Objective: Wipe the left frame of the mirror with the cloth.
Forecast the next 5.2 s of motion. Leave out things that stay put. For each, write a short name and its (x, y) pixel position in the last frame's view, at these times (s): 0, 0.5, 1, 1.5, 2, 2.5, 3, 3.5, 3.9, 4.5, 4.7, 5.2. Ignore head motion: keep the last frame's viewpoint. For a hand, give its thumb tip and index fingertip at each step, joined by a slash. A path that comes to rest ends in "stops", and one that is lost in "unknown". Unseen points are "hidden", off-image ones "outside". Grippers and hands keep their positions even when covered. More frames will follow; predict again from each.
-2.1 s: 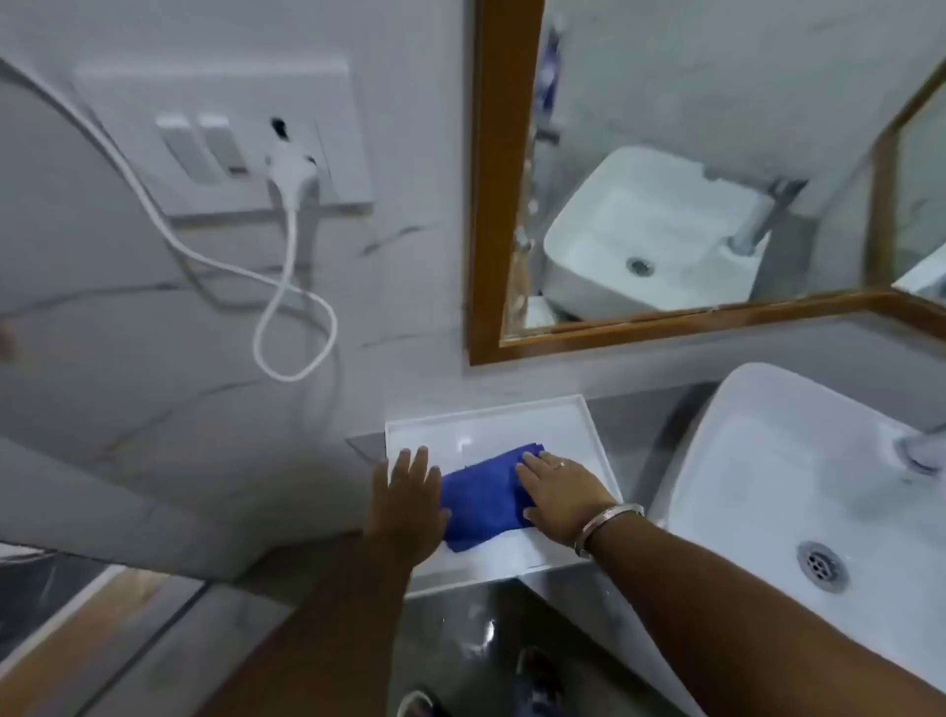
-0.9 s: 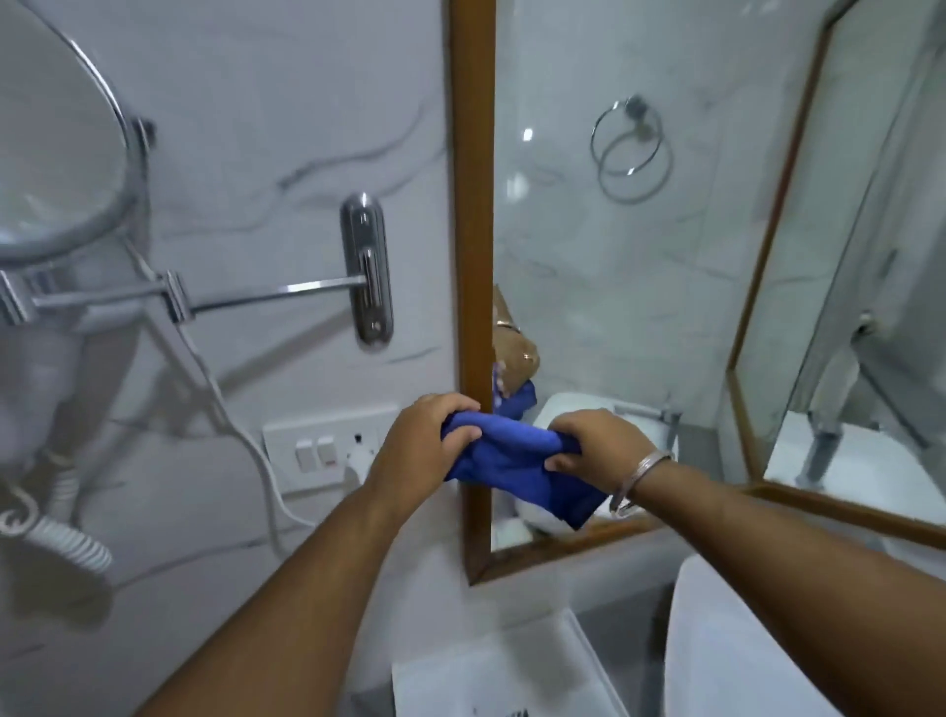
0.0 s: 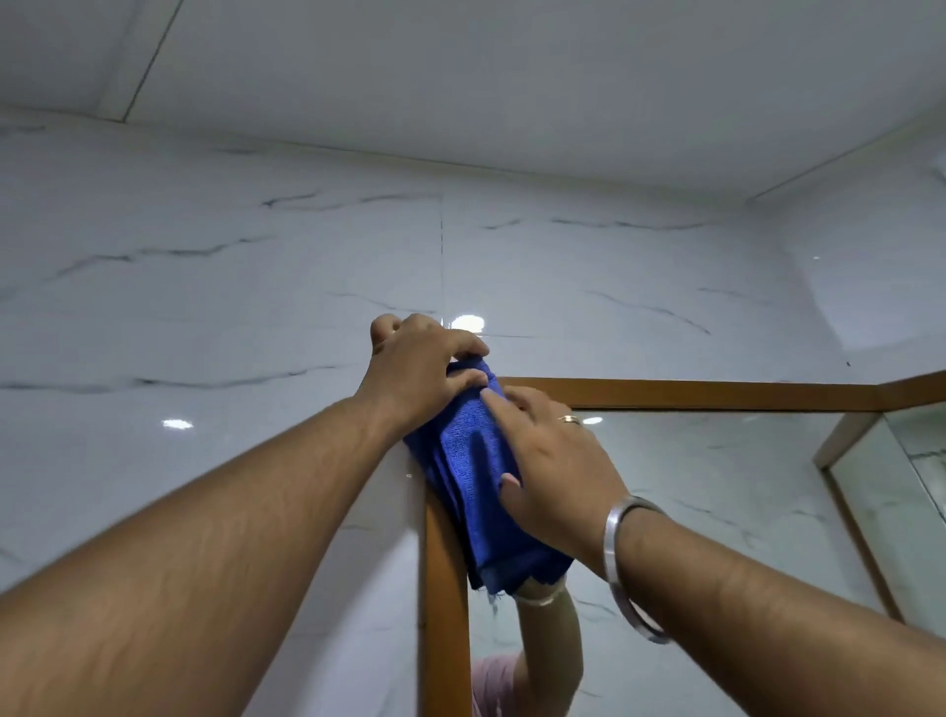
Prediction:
blue cloth: (476, 473) (446, 439) (450, 648) (456, 520) (450, 474) (440, 459) (437, 603) (449, 655) (447, 485) (442, 593) (443, 443) outside
left hand: (483, 364)/(485, 348) (396, 448)/(382, 394) (398, 458)/(382, 398) (398, 459)/(384, 396) (399, 458)/(383, 394) (398, 466)/(384, 403) (393, 501)/(379, 436) (392, 598)/(372, 518) (392, 598)/(373, 515) (392, 600)/(373, 516) (394, 597)/(374, 516) (405, 688)/(376, 594)
right hand: (501, 470)/(485, 389) (444, 456)/(463, 389) (466, 679)/(458, 610) (472, 549)/(452, 477) (465, 496)/(454, 418) (447, 472)/(460, 407) (448, 641)/(455, 542) outside/(467, 605) (458, 509)/(466, 440) (450, 621)/(467, 532) (447, 458)/(462, 399) outside

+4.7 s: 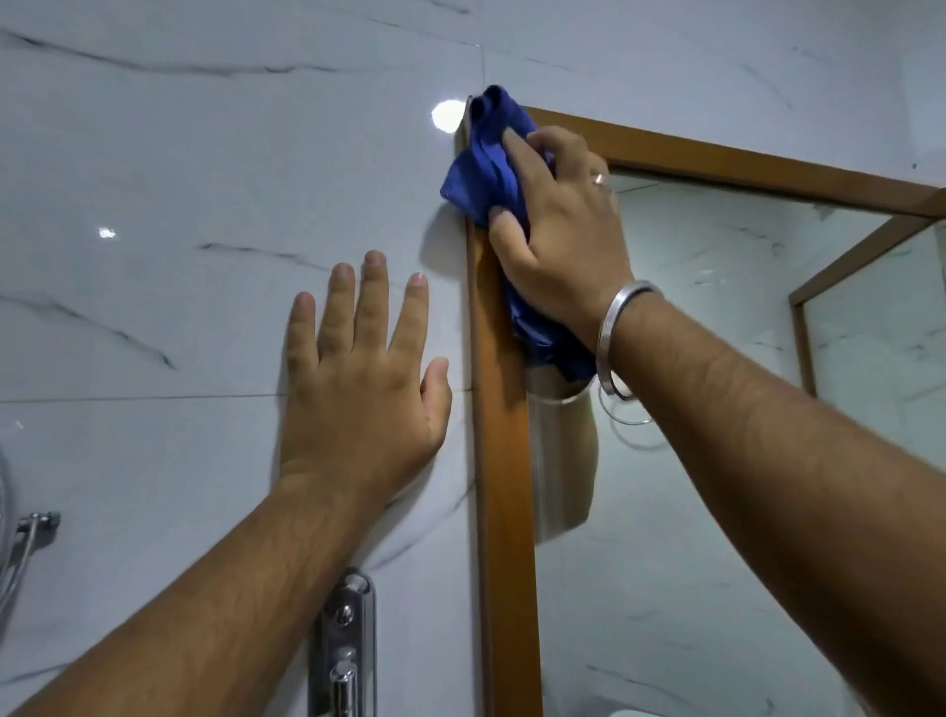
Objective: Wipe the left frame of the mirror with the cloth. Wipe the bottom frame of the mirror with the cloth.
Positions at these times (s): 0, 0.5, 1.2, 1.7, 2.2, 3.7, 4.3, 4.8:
blue cloth: (495, 189) outside (529, 470) outside (531, 507) outside outside outside
left hand: (437, 363)/(406, 277) (453, 448)/(415, 360) (457, 556)/(428, 474) outside outside outside outside outside
right hand: (500, 208)/(519, 135) outside/(510, 704) (536, 508)/(555, 425) outside (553, 524)/(554, 457) outside outside outside

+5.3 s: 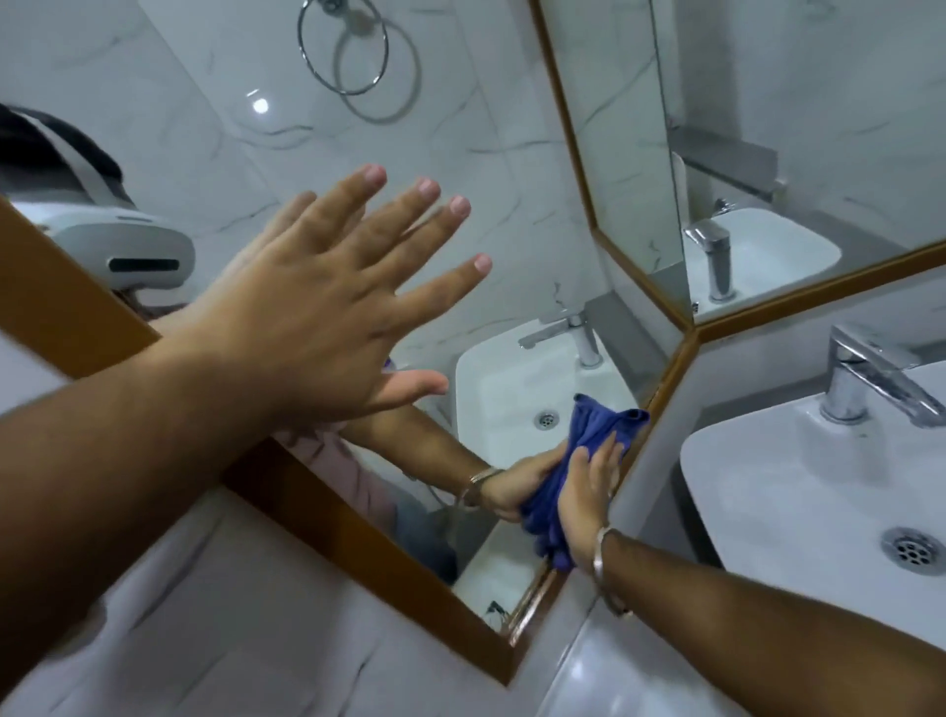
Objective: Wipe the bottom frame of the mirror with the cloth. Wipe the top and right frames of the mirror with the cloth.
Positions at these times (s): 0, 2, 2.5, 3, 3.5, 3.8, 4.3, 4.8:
blue cloth: (579, 466) (527, 557) (648, 376) (657, 295) (607, 34) outside outside outside
left hand: (451, 376)/(488, 246) (372, 343)/(390, 148) unknown
right hand: (584, 447)/(613, 433) (527, 548)/(550, 531) (669, 347)/(674, 347) (687, 259)/(686, 257) outside outside outside unknown

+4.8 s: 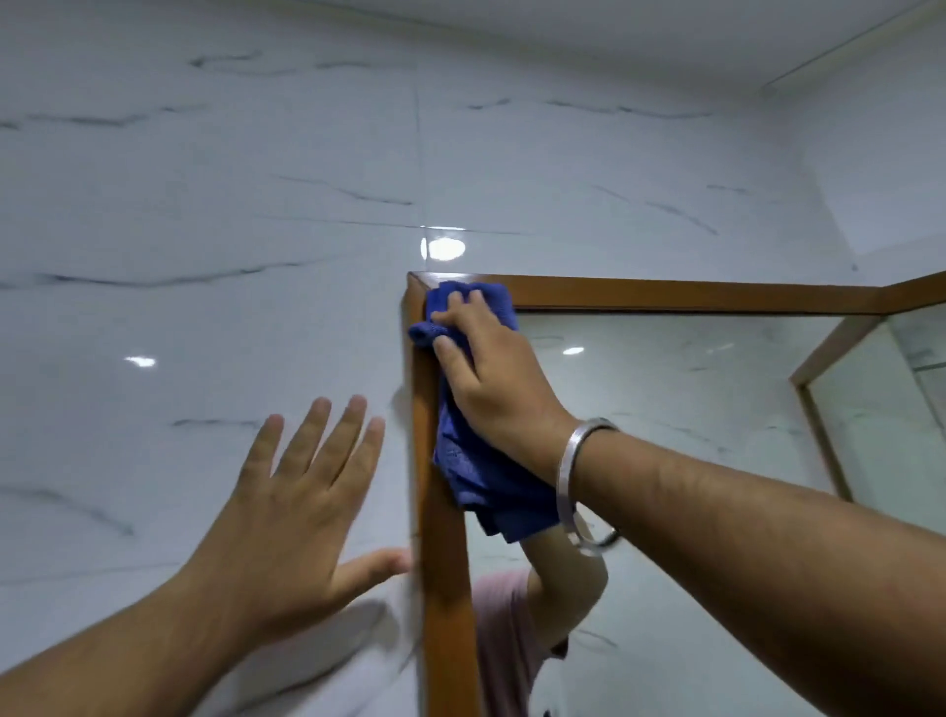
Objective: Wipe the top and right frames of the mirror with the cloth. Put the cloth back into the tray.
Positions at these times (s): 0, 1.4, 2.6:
blue cloth: (470, 429) outside hidden
left hand: (411, 545)/(369, 435) outside unknown
right hand: (440, 342)/(435, 323) outside unknown

